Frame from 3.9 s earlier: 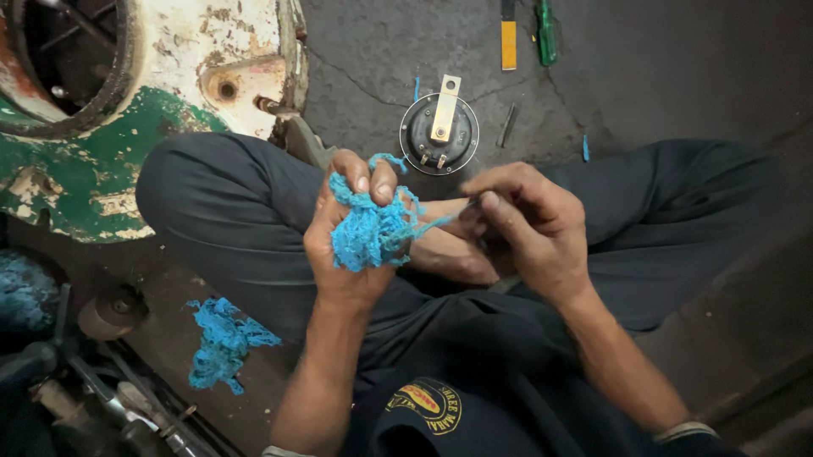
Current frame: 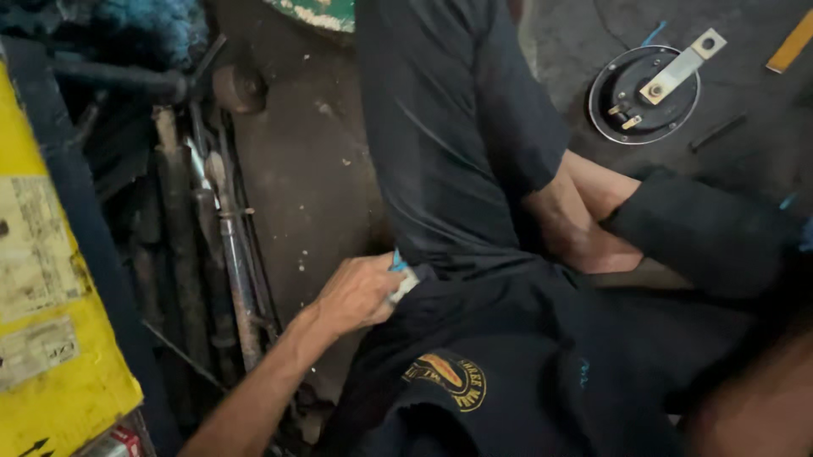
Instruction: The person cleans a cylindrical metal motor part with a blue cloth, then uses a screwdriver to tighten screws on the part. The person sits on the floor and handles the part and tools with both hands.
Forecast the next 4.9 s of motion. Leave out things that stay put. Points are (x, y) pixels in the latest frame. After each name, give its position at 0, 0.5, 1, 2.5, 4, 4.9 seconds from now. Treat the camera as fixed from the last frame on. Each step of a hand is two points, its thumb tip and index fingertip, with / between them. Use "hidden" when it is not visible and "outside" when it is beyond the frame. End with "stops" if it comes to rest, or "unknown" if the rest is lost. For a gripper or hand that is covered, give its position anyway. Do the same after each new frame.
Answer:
blue wad of cleaning cloth: hidden hidden (808, 223) (812, 197) outside (800, 217)
loose blue thread rag: (399, 264) (416, 271) (406, 280) (409, 297) hidden hidden
left hand: (405, 296)/(412, 290) (419, 274)/(402, 240) (406, 296)/(404, 285) (380, 305)/(391, 254) (474, 291)/(474, 223) (383, 174)/(388, 162)

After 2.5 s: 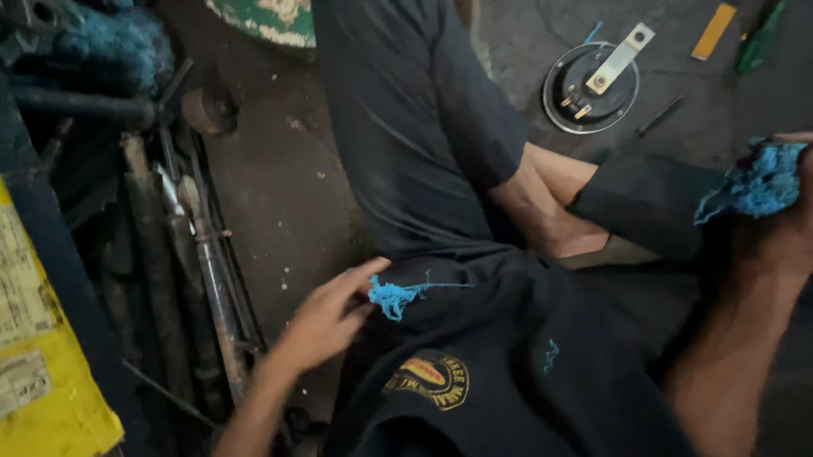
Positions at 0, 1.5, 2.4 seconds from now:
blue wad of cleaning cloth: (765, 180) (783, 191) (756, 198)
left hand: (366, 306)/(375, 254) (459, 286)/(456, 219) (363, 173)/(368, 162)
right hand: (801, 176)/(769, 169) outside/(776, 172) outside/(769, 194)

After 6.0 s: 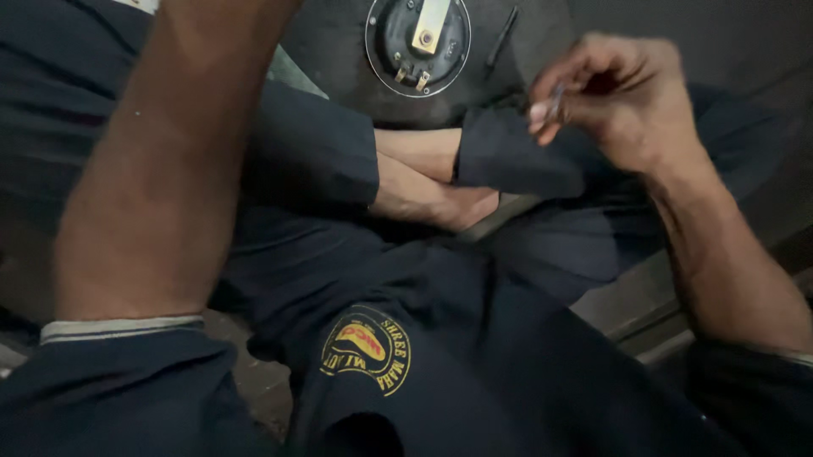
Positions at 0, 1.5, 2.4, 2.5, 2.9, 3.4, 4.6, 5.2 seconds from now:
round metal horn with bracket: (418, 42) (478, 85) (439, 67) (439, 71) (438, 78) (444, 46) (462, 74) (481, 75)
small silver wrench: hidden outside outside outside outside outside outside (555, 35)
left hand: (498, 49)/outside (510, 102)/(521, 22) (445, 2)/(450, 4) (454, 13)/(452, 10) (469, 49)/(463, 22) (469, 62)/(463, 23) (481, 60)/(475, 41) (504, 101)/(511, 67)
right hand: (548, 91)/(554, 98) outside (463, 15)/outside (459, 18)/outside (462, 29)/outside outside outside (620, 4)/(590, 12)

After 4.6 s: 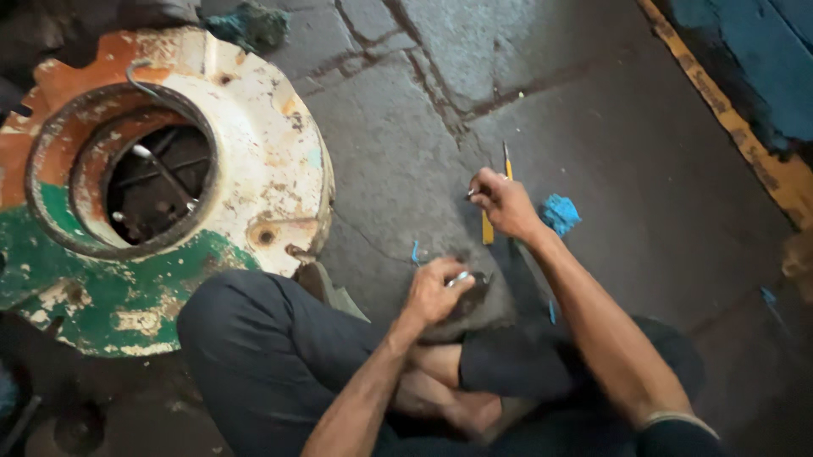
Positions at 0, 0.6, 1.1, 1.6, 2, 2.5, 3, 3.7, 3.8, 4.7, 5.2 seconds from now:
round metal horn with bracket: (465, 287) (480, 287) (468, 275) (470, 274) (472, 277) stops
small silver wrench: (484, 185) (512, 269) (508, 272) (513, 271) (515, 276) (512, 270) (510, 263) (506, 265) (511, 268) (515, 270) (505, 254)
left hand: (473, 280)/(469, 270) (490, 305)/(490, 285) (484, 288)/(479, 272) (486, 287)/(479, 270) (487, 288)/(480, 274) (491, 289)/(482, 277) (491, 292)/(483, 270) (486, 283)/(480, 270) (488, 284)/(480, 271) stops
right hand: (477, 197)/(477, 189) (546, 253)/(532, 257) (537, 266)/(526, 266) (541, 265)/(528, 266) (521, 270)/(517, 271) (535, 257)/(522, 262) (534, 253)/(523, 256) (530, 253)/(517, 257) (531, 256)/(518, 260) (530, 253)/(520, 258) (506, 247)/(503, 253)

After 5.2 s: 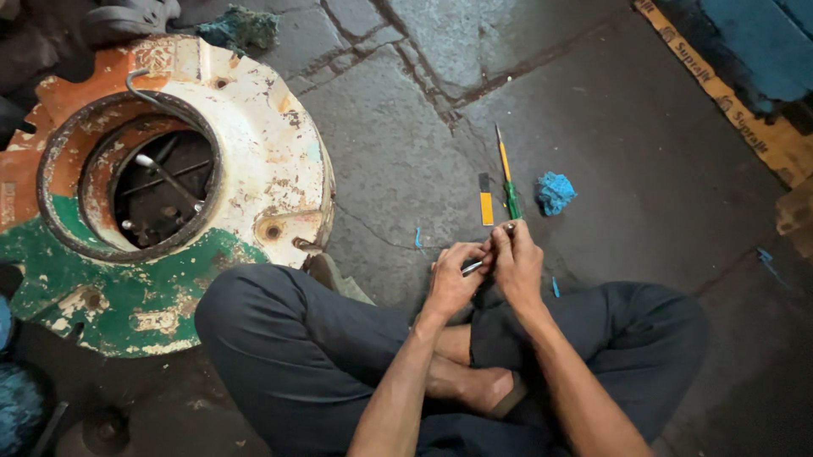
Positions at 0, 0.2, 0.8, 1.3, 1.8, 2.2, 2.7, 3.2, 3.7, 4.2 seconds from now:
round metal horn with bracket: (473, 265) (473, 265) (476, 263) (480, 269) (470, 275) (484, 270) (481, 270) (463, 265) (454, 258) (455, 258)
small silver wrench: (499, 237) (502, 238) (495, 227) (495, 234) (502, 242) (507, 247) (488, 228) (425, 217) (422, 211) (423, 210)
green-handled yellow screwdriver: (507, 176) (507, 176) (507, 176) (507, 176) (507, 176) (507, 176) (507, 176) (507, 169) (492, 216) (482, 239)
left hand: (485, 269)/(483, 255) (485, 266)/(484, 251) (491, 268)/(480, 246) (492, 270)/(486, 253) (483, 270)/(481, 253) (495, 272)/(491, 259) (488, 262)/(484, 254) (448, 234)/(449, 240) (456, 236)/(443, 234) (455, 237)/(443, 235)
right hand: (500, 230)/(498, 237) (504, 227)/(504, 226) (490, 216)/(486, 204) (495, 211)/(497, 208) (472, 232)/(480, 226) (516, 216)/(511, 223) (510, 203)/(509, 192) (507, 210)/(523, 191) (549, 233)/(560, 210) (547, 243)/(560, 218)

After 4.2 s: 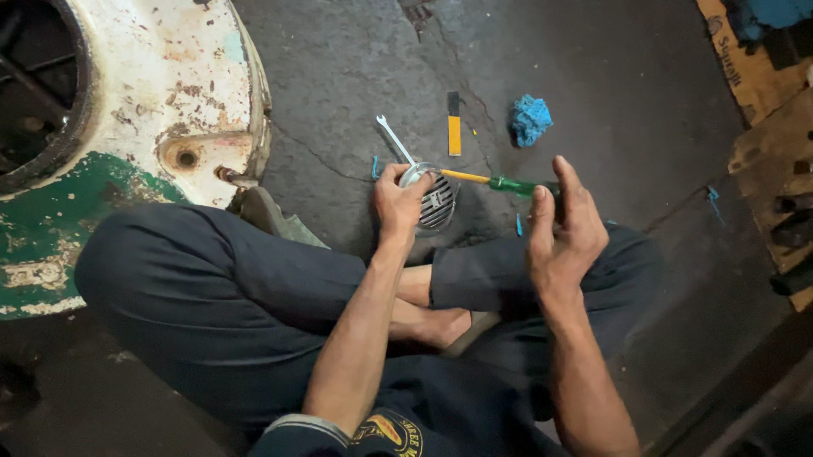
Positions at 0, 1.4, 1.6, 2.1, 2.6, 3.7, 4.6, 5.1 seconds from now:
green-handled yellow screwdriver: (495, 183) (475, 155) stops
right hand: (543, 188)/(563, 160) (513, 145)/(518, 128) (509, 146)/(511, 127) (509, 152)/(512, 129) (513, 145)/(515, 130) (500, 154)/(509, 134) (503, 146)/(514, 127) (502, 143)/(516, 126)

